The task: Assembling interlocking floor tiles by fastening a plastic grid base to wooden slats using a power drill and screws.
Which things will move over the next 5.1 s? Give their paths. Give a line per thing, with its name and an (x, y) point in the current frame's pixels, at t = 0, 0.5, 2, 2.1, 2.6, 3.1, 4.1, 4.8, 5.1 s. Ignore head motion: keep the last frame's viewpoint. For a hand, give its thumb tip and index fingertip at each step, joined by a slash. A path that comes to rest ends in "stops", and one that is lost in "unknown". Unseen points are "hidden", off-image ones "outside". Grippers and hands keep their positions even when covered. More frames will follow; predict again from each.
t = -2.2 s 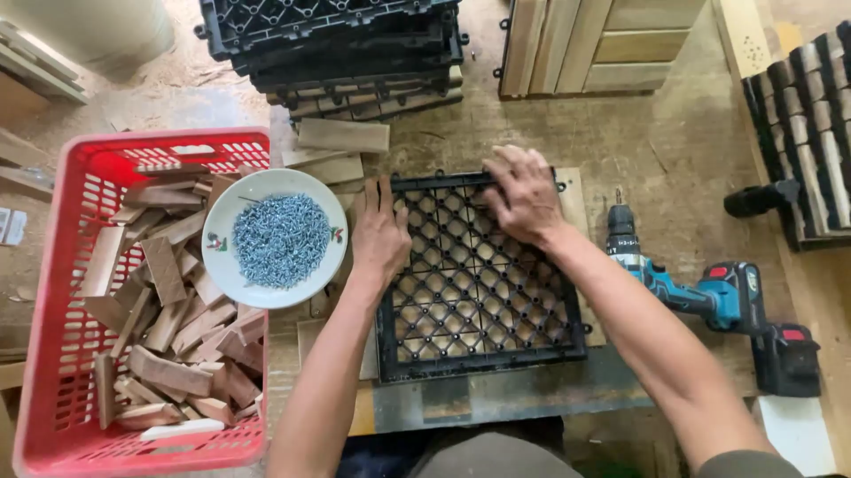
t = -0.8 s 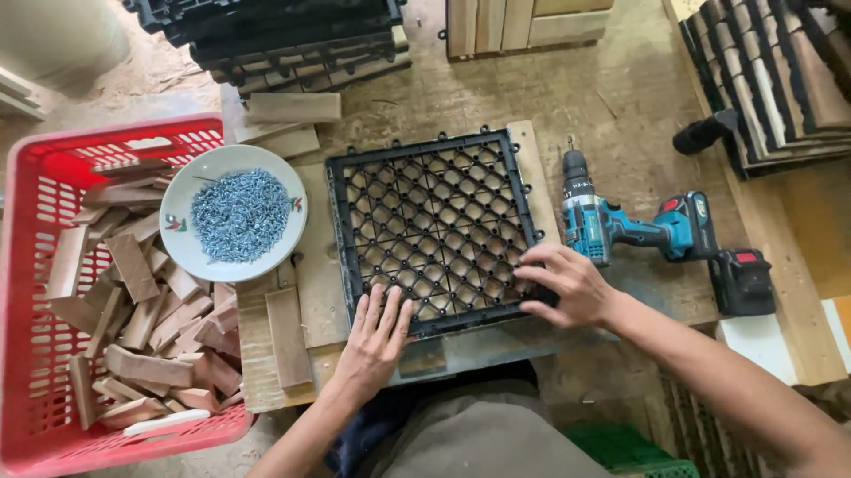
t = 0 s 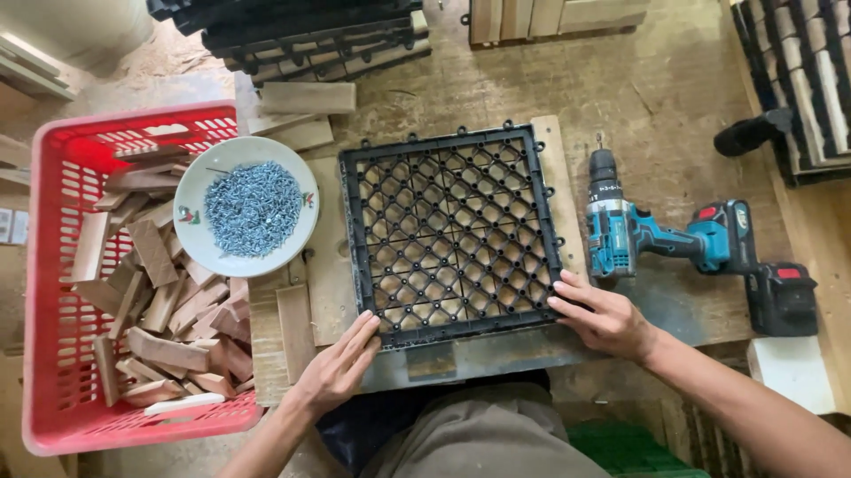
black plastic grid base: (451, 236) (451, 234) (428, 244) (425, 242) (414, 239) (417, 230) (449, 227) stops
left hand: (354, 355)/(376, 340) (360, 352)/(375, 338) (364, 345)/(355, 301) (375, 354)/(358, 296) (378, 354)/(359, 320) (376, 328)/(357, 284) (359, 283)/(365, 279) (355, 216)/(352, 216) (361, 211)/(355, 218)
right hand: (563, 318)/(552, 302) (562, 317)/(550, 299) (386, 344)/(374, 335) (383, 342)/(370, 332) (394, 341)/(383, 329) (387, 348)/(370, 328) (385, 284)/(370, 246) (376, 257)/(365, 208) (403, 212)/(410, 165)

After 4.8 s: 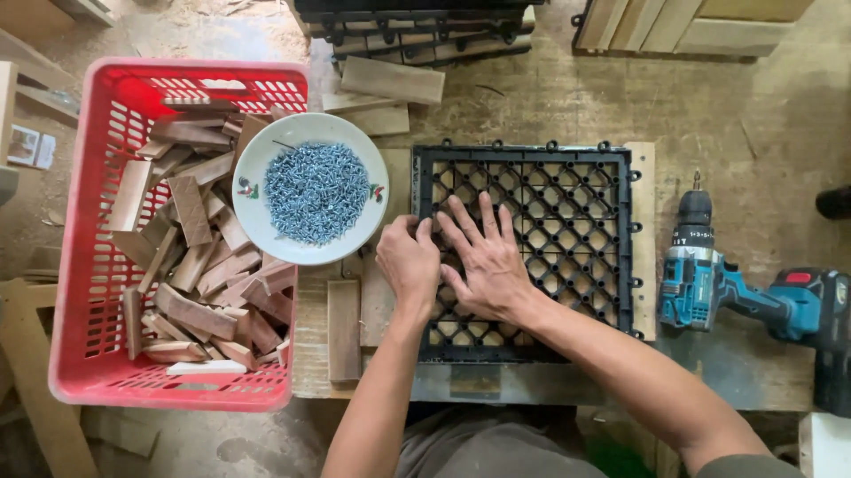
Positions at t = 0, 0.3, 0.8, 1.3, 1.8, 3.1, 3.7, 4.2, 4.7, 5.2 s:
left hand: (424, 222)/(418, 221) (429, 217)/(422, 223) (426, 210)/(417, 214) (441, 187)/(420, 189) (439, 150)/(433, 145) (438, 143)/(429, 155) (438, 141)/(435, 147) (441, 129)/(426, 150) (456, 142)/(431, 126) (508, 205)/(457, 155)
right hand: (440, 270)/(438, 218) (480, 230)/(500, 182) (609, 149)/(614, 147) (609, 148)/(623, 155) (613, 146)/(624, 153) (583, 135)/(593, 140) (538, 144)/(560, 142) (561, 165)/(570, 129) (551, 221)/(571, 166) (551, 314)/(556, 248)

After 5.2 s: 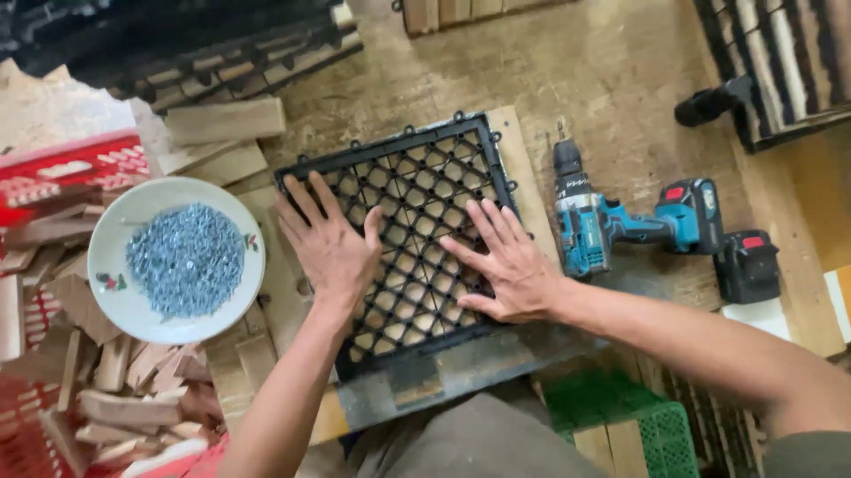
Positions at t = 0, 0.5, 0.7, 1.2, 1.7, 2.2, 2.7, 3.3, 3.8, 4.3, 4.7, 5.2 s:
left hand: (383, 211)/(314, 178) (380, 207)/(308, 175) (380, 209)/(291, 181) (309, 202)/(282, 192) (286, 193)/(282, 195) (281, 192)/(282, 192) (282, 188)/(288, 187) (274, 182)/(279, 181) (279, 185)/(283, 179) (274, 185)/(283, 181) (281, 188)/(279, 180) (321, 207)/(273, 199)
right hand: (456, 304)/(440, 240) (397, 328)/(394, 250) (396, 333)/(397, 249) (316, 166)/(318, 143) (297, 168)/(301, 169) (280, 160)/(277, 161) (289, 169)/(284, 167) (280, 162)/(281, 163) (290, 167)/(293, 166) (282, 167)/(286, 168) (279, 171)/(284, 165) (274, 167)/(285, 167)

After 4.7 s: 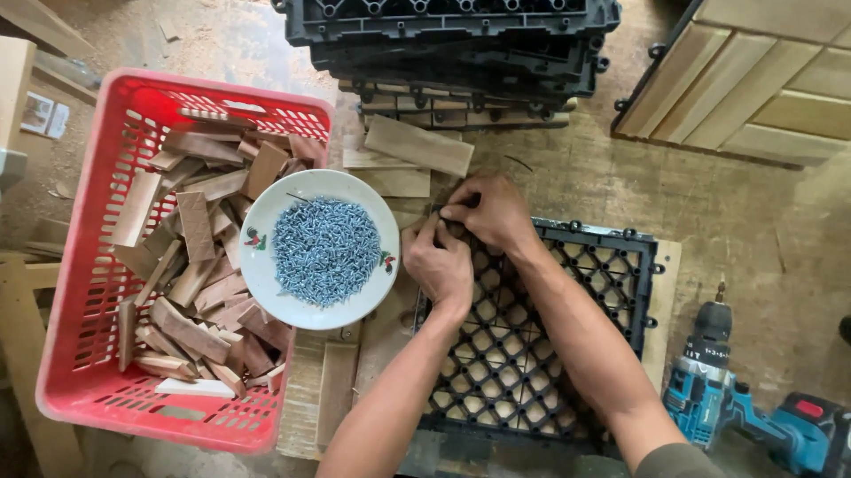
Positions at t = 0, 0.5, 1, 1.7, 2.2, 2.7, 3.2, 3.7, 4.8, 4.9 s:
black plastic grid base: (531, 327) (528, 332) (531, 332) (531, 334) (533, 332) (539, 335) (536, 341) (534, 334) (542, 356) (540, 356)
left hand: (437, 224)/(437, 215) (469, 261)/(430, 235) (490, 262)/(438, 233) (540, 288)/(463, 218) (539, 325)/(497, 218) (543, 327)/(496, 217) (537, 359)/(513, 245) (536, 389)/(528, 296) (539, 393)/(523, 296) (494, 339)/(473, 267)
right hand: (443, 209)/(448, 203) (446, 207)/(450, 207) (442, 209)/(449, 199) (603, 204)/(590, 194) (571, 287)/(617, 227) (557, 374)/(584, 292) (551, 383)/(582, 304) (553, 413)/(579, 304) (565, 428)/(596, 329) (593, 423)/(629, 332)

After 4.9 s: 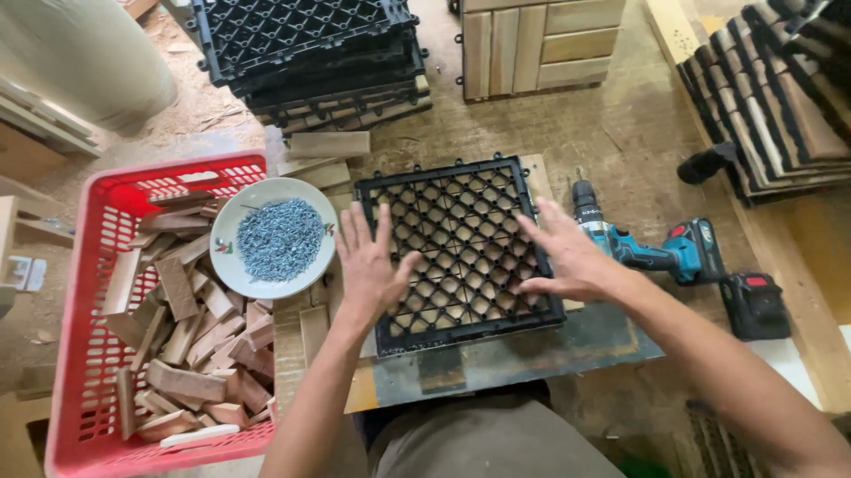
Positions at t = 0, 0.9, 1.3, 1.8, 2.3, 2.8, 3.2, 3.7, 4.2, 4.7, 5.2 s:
teal cordless drill: (632, 248) (641, 241) (592, 251) (482, 281) (470, 270) (480, 271) (535, 246) (605, 130) (578, 118) (566, 111) (559, 116)
small silver screw: hidden hidden hidden (327, 238) (350, 247) (356, 249) (410, 223) (497, 154) (492, 152) hidden hidden
left hand: (421, 255)/(386, 204) (278, 231)/(278, 230) (285, 234)/(285, 224) (321, 240)/(329, 242) (341, 239)/(352, 243) (351, 240)/(362, 249) (374, 218)/(410, 236) (525, 205)/(492, 150) stops
right hand: (519, 296)/(515, 216) (619, 254)/(615, 204) (581, 274)/(571, 217) (464, 306)/(465, 288) (455, 292)/(437, 265) (467, 297)/(463, 284) (517, 263)/(521, 258) (582, 157)/(588, 155) (562, 146)/(568, 145) (561, 136)/(573, 140) (544, 135)/(558, 134)

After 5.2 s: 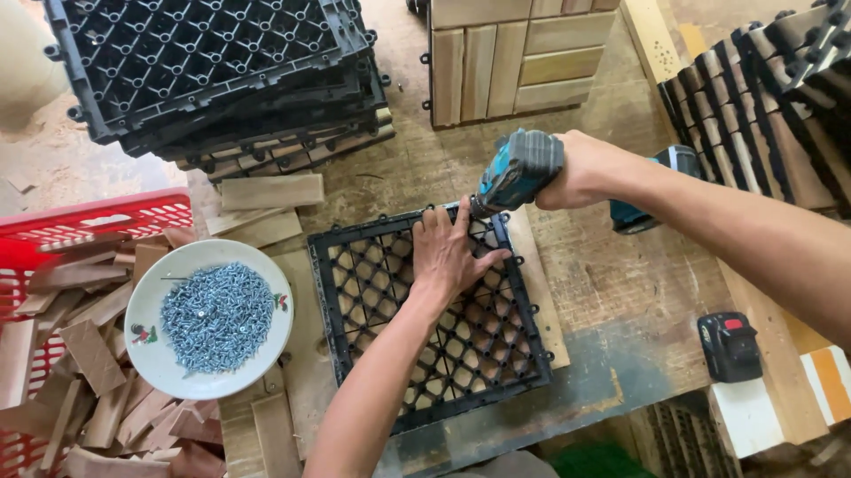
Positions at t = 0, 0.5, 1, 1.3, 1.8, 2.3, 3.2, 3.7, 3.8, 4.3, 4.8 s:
teal cordless drill: (552, 175) (566, 192) (501, 313) (478, 344) (484, 383) (508, 411) (509, 345) (444, 244) (437, 239) (391, 229) (361, 230)
small silver screw: hidden hidden hidden hidden hidden (352, 375) (332, 341) (313, 282) (312, 278) (296, 277) hidden
left hand: (510, 260)/(463, 196) (437, 217)/(441, 192) (316, 328)/(318, 307) (311, 376)/(307, 358) (315, 391)/(322, 390) (345, 375)/(347, 371) (327, 297)/(333, 295) (329, 228)/(317, 232) (331, 225)/(320, 228) (336, 230)/(325, 240) (341, 239)/(318, 231)
right hand: (534, 196)/(547, 187) (559, 222)/(564, 201) (496, 339)/(499, 333) (474, 371)/(476, 354) (475, 393)/(476, 382) (484, 419)/(485, 411) (478, 380)/(479, 368) (410, 268)/(415, 262) (406, 265)/(411, 262) (360, 261)/(382, 246) (347, 272)/(368, 236)

